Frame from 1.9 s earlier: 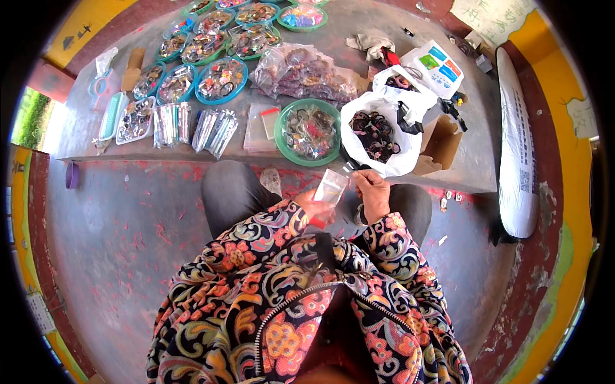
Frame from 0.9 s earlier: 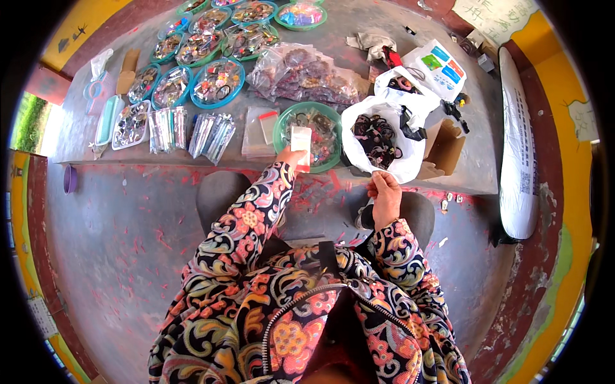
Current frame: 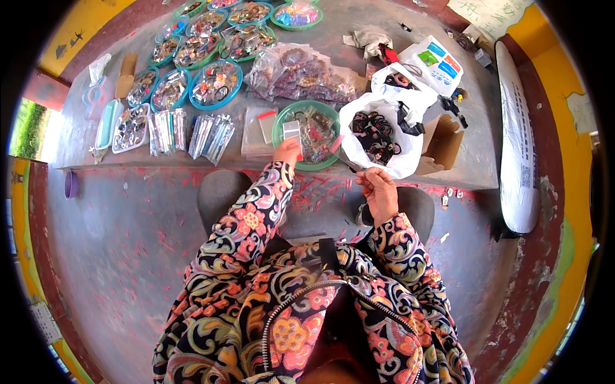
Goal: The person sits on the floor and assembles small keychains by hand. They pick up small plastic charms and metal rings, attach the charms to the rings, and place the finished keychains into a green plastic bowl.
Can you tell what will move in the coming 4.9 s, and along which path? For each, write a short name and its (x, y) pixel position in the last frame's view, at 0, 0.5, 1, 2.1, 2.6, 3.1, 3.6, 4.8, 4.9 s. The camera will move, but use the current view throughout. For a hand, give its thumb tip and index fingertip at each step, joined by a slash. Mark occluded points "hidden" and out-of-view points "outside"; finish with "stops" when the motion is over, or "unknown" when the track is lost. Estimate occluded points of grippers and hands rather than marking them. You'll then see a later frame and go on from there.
single clear bag with red strip: (346, 158) (329, 167) (334, 197) (330, 180) (325, 181) (330, 184) (336, 181) (337, 172) (337, 173)
left hand: (300, 146)/(296, 141) (330, 167)/(333, 167) (331, 191)/(327, 191) (329, 187)/(324, 186) (326, 187)/(321, 167) (330, 190)/(328, 192) (332, 189)/(332, 190) (325, 185)/(327, 185) (323, 186)/(323, 184)
right hand: (371, 172)/(370, 174) (343, 190)/(341, 188) (342, 194)/(337, 194) (341, 193)/(345, 189) (340, 189)/(338, 192) (338, 200)/(334, 200) (340, 196)/(342, 197) (341, 190)/(337, 186) (341, 189)/(338, 184)

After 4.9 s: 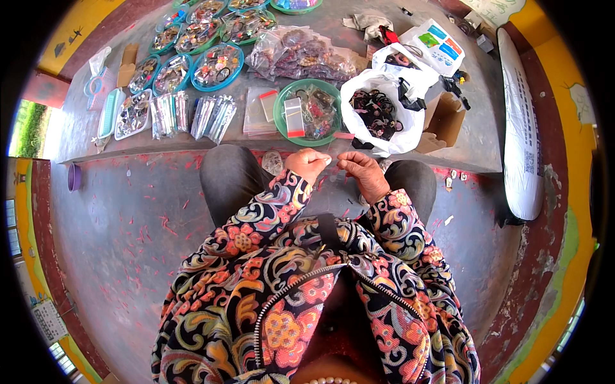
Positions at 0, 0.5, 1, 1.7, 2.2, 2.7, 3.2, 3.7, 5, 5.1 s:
single clear bag with red strip: (341, 148) (339, 151) (350, 150) (337, 154) (335, 163) (333, 166) (330, 165) (327, 167) (323, 164) (323, 163)
left hand: (327, 160)/(327, 159) (323, 158)/(322, 158) (344, 175)/(340, 166) (327, 155)/(329, 157) (328, 160)/(332, 160) (329, 159)/(332, 161) (324, 161)/(328, 159) (328, 164)/(330, 167) (324, 164)/(324, 161) (323, 164)/(323, 162)
right hand: (345, 163)/(341, 159) (341, 162)/(336, 169) (350, 157)/(341, 157) (340, 170)/(334, 170) (338, 174)/(340, 175) (334, 183)/(334, 181) (340, 170)/(341, 159) (339, 176)/(334, 166) (331, 184)/(327, 178) (331, 186)/(328, 179)

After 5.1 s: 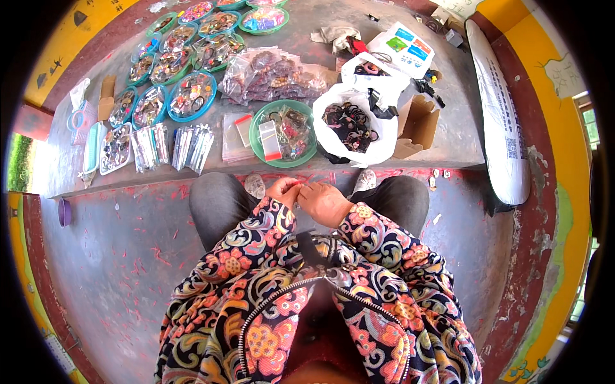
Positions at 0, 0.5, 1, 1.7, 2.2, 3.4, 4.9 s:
single clear bag with red strip: (299, 184) (296, 188) (303, 192) (301, 189) (305, 185) (320, 186) (315, 164)
pink elastic loop with charm: hidden hidden hidden (360, 120) (365, 134) (344, 153) (335, 198)
left hand: (299, 185)/(299, 182) (291, 185)/(291, 183) (298, 188)/(298, 187) (295, 184)/(295, 184) (297, 183)/(297, 182) (312, 187)/(317, 184) (309, 163)/(311, 160)
right hand: (308, 206)/(304, 200) (316, 176)/(314, 172) (361, 140)/(360, 135) (372, 112)/(365, 114) (378, 127)/(368, 127) (353, 131)/(348, 141) (330, 209)/(328, 205)

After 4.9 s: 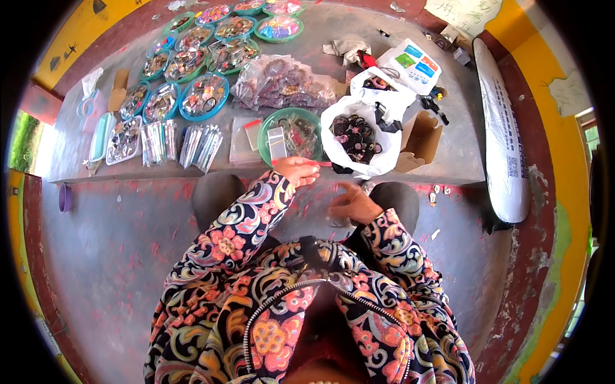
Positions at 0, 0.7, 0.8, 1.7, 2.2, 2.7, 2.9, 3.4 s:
single clear bag with red strip: (320, 169) (316, 185) (316, 185) (321, 189) (327, 195) (327, 202) (334, 195) (327, 172)
pink elastic loop with charm: (337, 204) (325, 182) (325, 182) (324, 188) (328, 195) (329, 209) (332, 193) (322, 167)
left hand: (315, 167)/(316, 165) (315, 187)/(317, 185) (315, 187)/(317, 185) (319, 188)/(321, 186) (322, 192)/(328, 191) (325, 195)/(322, 190) (313, 176)/(304, 169) (311, 177)/(318, 170)
right hand: (332, 214)/(330, 209) (330, 184)/(327, 175) (329, 185)/(328, 176) (332, 192)/(330, 186) (331, 197)/(330, 189) (329, 201)/(328, 201) (336, 184)/(333, 184) (330, 168)/(326, 165)

